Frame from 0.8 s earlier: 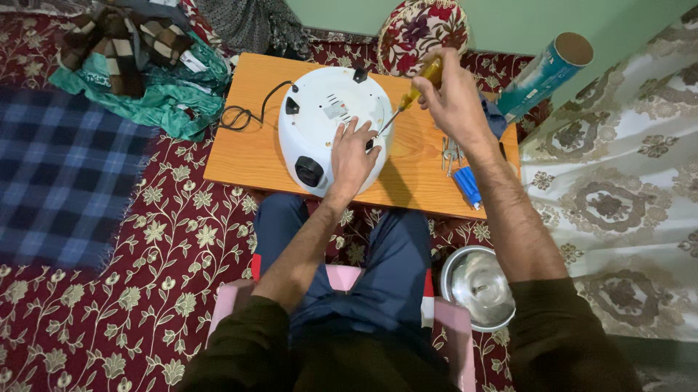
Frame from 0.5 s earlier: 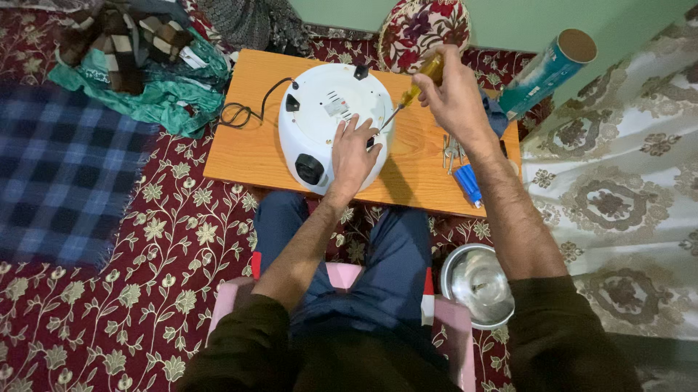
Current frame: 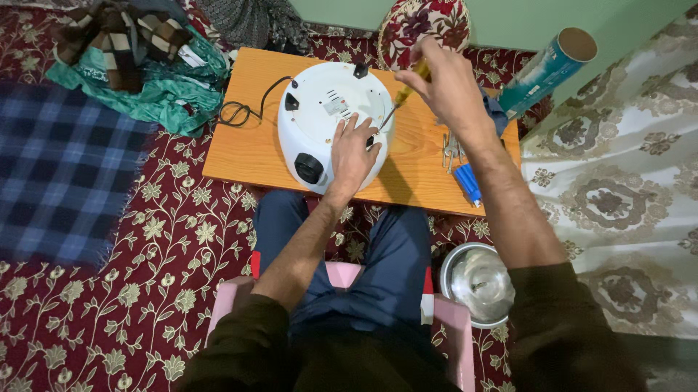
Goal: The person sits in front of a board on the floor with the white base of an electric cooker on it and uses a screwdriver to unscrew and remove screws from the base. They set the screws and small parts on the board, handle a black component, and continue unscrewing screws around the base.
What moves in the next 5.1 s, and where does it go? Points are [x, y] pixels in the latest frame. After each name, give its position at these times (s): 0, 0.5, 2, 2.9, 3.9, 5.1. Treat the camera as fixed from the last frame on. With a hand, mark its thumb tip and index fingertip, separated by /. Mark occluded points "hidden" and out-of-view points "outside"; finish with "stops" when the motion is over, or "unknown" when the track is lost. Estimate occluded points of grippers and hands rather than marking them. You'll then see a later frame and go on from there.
yellow-handled screwdriver: [402, 95] [397, 90] [397, 90] [398, 91] [395, 90] [388, 94]
right hand: [400, 75]/[418, 54] [399, 61]/[415, 50] [393, 66]/[410, 53] [390, 77]/[414, 60] [390, 80]/[418, 61] [381, 74]/[403, 51]

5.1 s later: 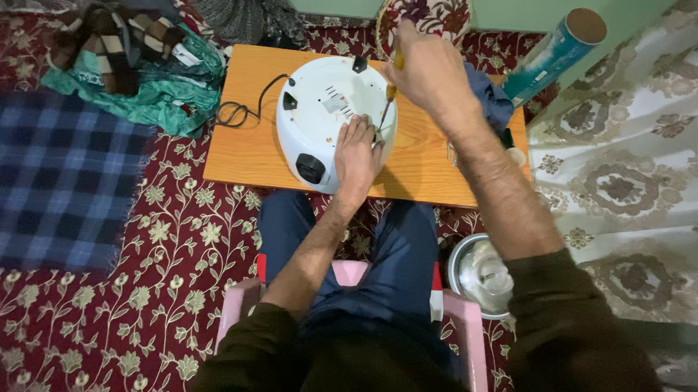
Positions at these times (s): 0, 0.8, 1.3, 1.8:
yellow-handled screwdriver: [392, 89] [397, 91] [397, 93] [461, 96]
right hand: [383, 68]/[406, 42] [395, 71]/[419, 53] [396, 73]/[422, 56] [470, 92]/[486, 92]

